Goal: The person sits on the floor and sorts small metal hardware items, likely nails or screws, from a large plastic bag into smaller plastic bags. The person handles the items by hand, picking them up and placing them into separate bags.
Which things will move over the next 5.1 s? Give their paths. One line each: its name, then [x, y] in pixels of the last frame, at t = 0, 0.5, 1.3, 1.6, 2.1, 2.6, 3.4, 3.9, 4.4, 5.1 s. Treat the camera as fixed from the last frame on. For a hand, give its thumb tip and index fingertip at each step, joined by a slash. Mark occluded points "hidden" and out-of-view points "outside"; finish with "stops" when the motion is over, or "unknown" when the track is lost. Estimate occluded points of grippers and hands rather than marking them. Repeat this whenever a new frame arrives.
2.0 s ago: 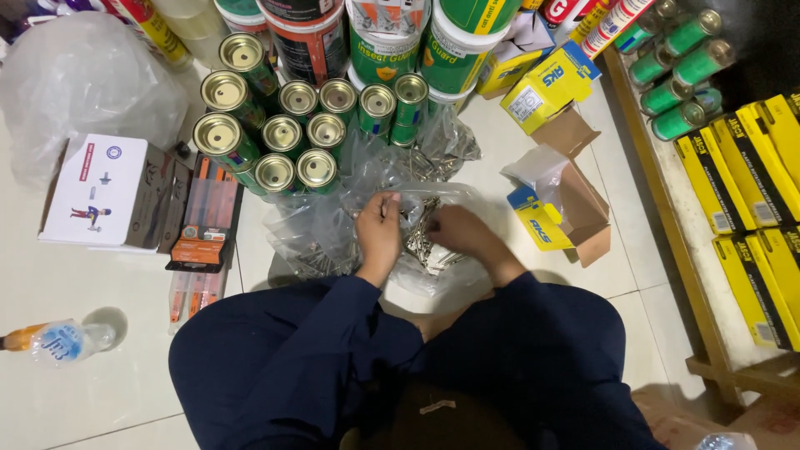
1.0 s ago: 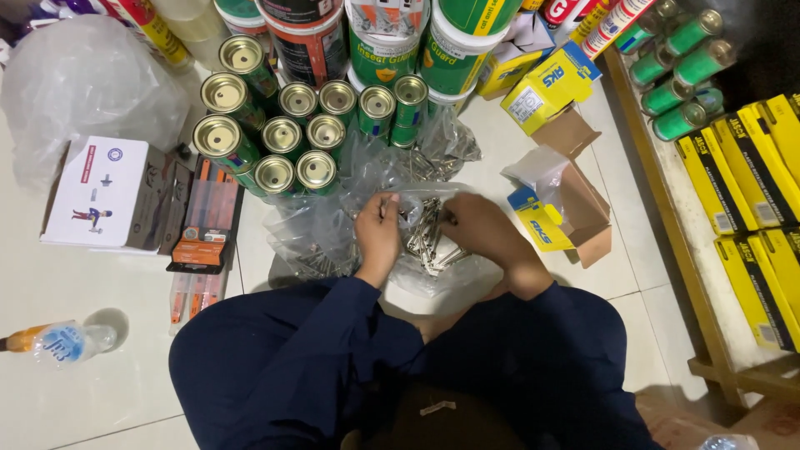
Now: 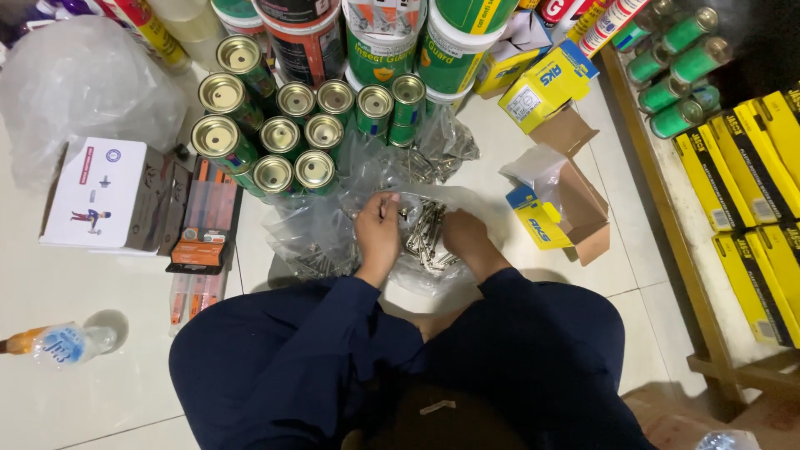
right hand: [450, 233]/[450, 233] [446, 230]/[447, 230] [417, 204]/[412, 190] [435, 250]/[437, 252] [427, 244]/[430, 247] [434, 229]/[433, 229] [426, 192]/[426, 188] [419, 210]/[417, 207] [418, 213]/[418, 212] [426, 242]/[435, 225]

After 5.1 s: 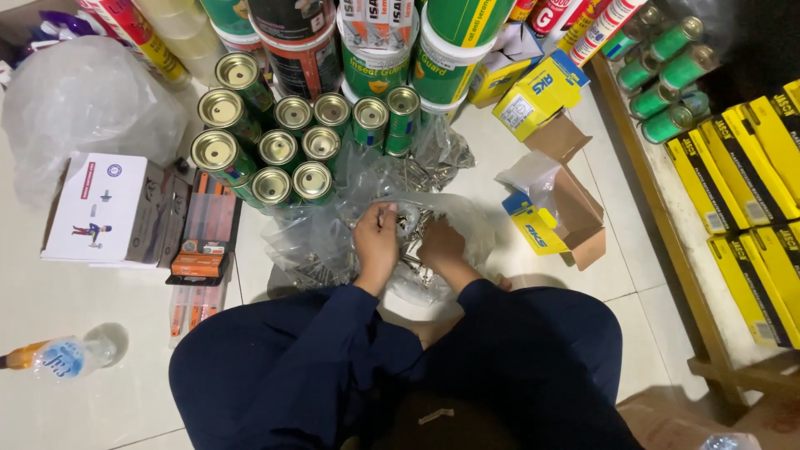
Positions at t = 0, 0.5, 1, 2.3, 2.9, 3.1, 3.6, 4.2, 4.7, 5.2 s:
small clear zip bag: [405, 219] [406, 219] [405, 220] [404, 218] [405, 218] [405, 217] [402, 218] [383, 204] [405, 219] [407, 226]
left hand: [393, 209]/[397, 210] [391, 208]/[395, 208] [392, 208]/[395, 207] [392, 208]/[396, 208] [394, 209]/[398, 209] [394, 209]/[398, 210] [405, 216]/[401, 213] [373, 189]/[374, 184] [399, 208]/[401, 207] [399, 207]/[404, 205]
right hand: [424, 250]/[433, 232] [427, 250]/[430, 249] [437, 239]/[437, 230] [435, 243]/[435, 240] [454, 264]/[454, 267] [449, 251]/[449, 249] [428, 227]/[425, 218] [440, 217]/[435, 212] [435, 223]/[432, 220] [420, 219]/[425, 210]

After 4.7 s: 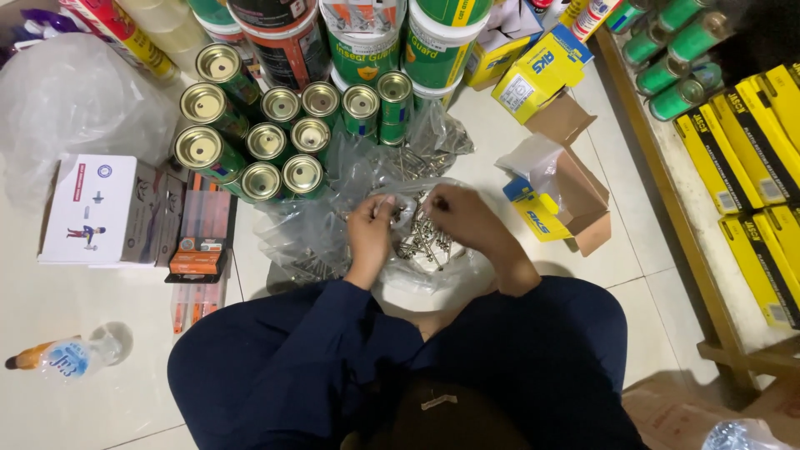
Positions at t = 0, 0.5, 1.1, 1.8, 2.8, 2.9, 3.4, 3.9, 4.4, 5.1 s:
small clear zip bag: [399, 210] [402, 217] [405, 206] [408, 194] [473, 164] [453, 143] [465, 134] stops
small clear zip bag: hidden hidden hidden hidden hidden hidden hidden hidden [565, 136] [397, 210]
left hand: [393, 199]/[395, 198] [393, 198]/[398, 196] [387, 209]/[394, 198] [393, 200]/[381, 180] [364, 192]/[371, 186] [371, 203]/[378, 200] [416, 277]/[406, 285] [401, 262]/[387, 262] [394, 253]/[378, 248] [395, 199]/[387, 192]
right hand: [429, 215]/[426, 211] [414, 210]/[420, 200] [426, 208]/[431, 205] [434, 178]/[433, 163] [481, 140]/[480, 132] [462, 154]/[456, 145] [572, 167]/[579, 163] [532, 166]/[533, 171] [596, 132]/[596, 131] [459, 187]/[464, 192]

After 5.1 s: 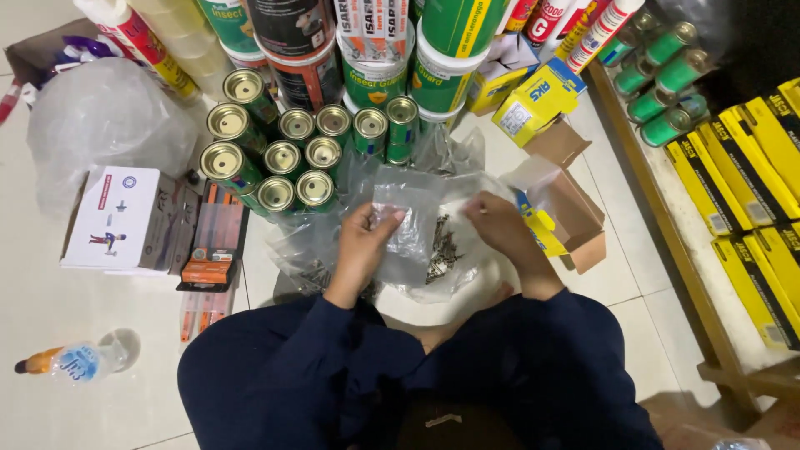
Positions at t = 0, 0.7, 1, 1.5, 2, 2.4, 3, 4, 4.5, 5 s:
small clear zip bag: [405, 225] [444, 204] [422, 233] [423, 233] [435, 231] [427, 225] [413, 216] [414, 225] [421, 230] [414, 223]
left hand: [403, 215]/[396, 208] [416, 218]/[399, 198] [424, 226]/[412, 222] [410, 231]/[408, 222] [416, 232]/[425, 230] [426, 234]/[412, 229] [391, 215]/[396, 211] [402, 219]/[403, 212] [410, 227]/[415, 217] [398, 222]/[403, 219]
right hand: [463, 206]/[468, 211] [479, 184]/[480, 180] [431, 228]/[437, 222] [427, 234]/[440, 221] [450, 208]/[454, 212] [436, 212]/[444, 222] [449, 195]/[443, 198] [428, 229]/[430, 244] [448, 224]/[439, 212] [442, 235]/[439, 233]

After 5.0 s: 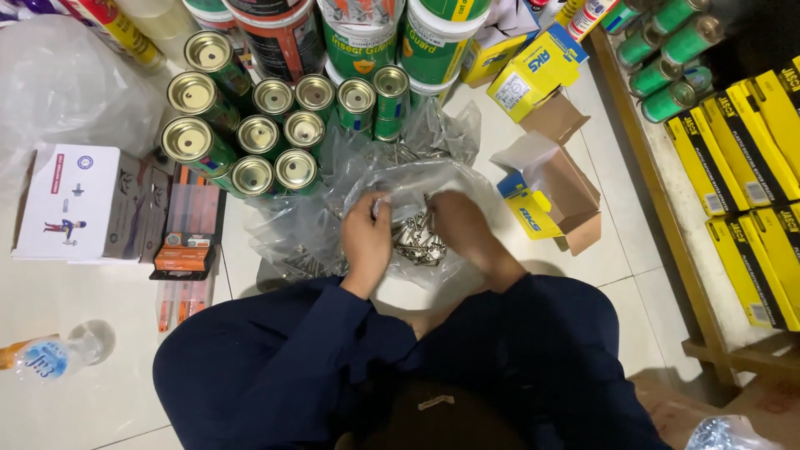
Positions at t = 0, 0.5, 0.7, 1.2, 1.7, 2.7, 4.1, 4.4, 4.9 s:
right hand: [433, 215]/[429, 212] [426, 233]/[428, 223] [423, 227]/[430, 222] [412, 211]/[408, 195] [424, 239]/[424, 242] [420, 204]/[420, 193] [459, 235]/[457, 244] [449, 229]/[450, 234] [429, 216]/[432, 211]

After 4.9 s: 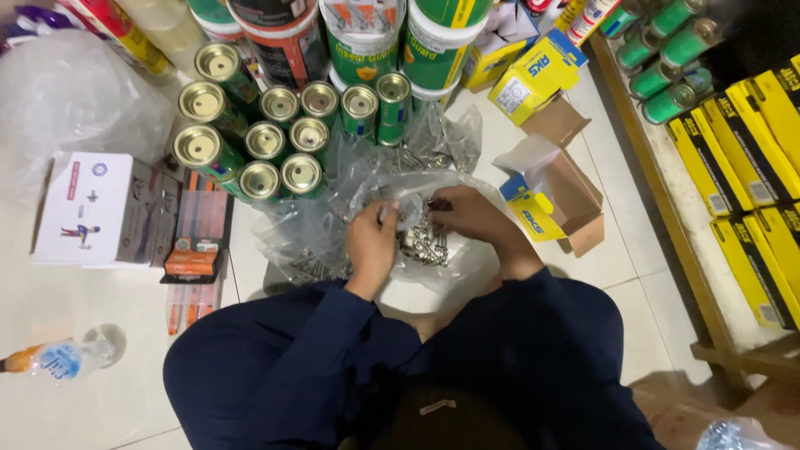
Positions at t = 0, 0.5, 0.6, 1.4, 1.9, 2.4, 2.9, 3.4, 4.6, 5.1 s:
small clear zip bag: [405, 211] [405, 215] [405, 212] [405, 210] [402, 206] [397, 204] [395, 202] [390, 203] [394, 207] [407, 227]
left hand: [393, 204]/[393, 209] [397, 204]/[399, 205] [397, 203]/[399, 204] [395, 205]/[396, 206] [389, 201]/[391, 202] [380, 198]/[384, 198] [377, 198]/[383, 199] [377, 202]/[379, 205] [391, 220]/[385, 219] [395, 231]/[392, 226]
right hand: [429, 219]/[432, 213] [416, 220]/[424, 220] [413, 209]/[409, 205] [432, 234]/[434, 239] [441, 216]/[437, 213] [407, 245]/[416, 246] [411, 250]/[415, 254] [420, 250]/[421, 251] [436, 234]/[441, 239] [423, 229]/[431, 237]

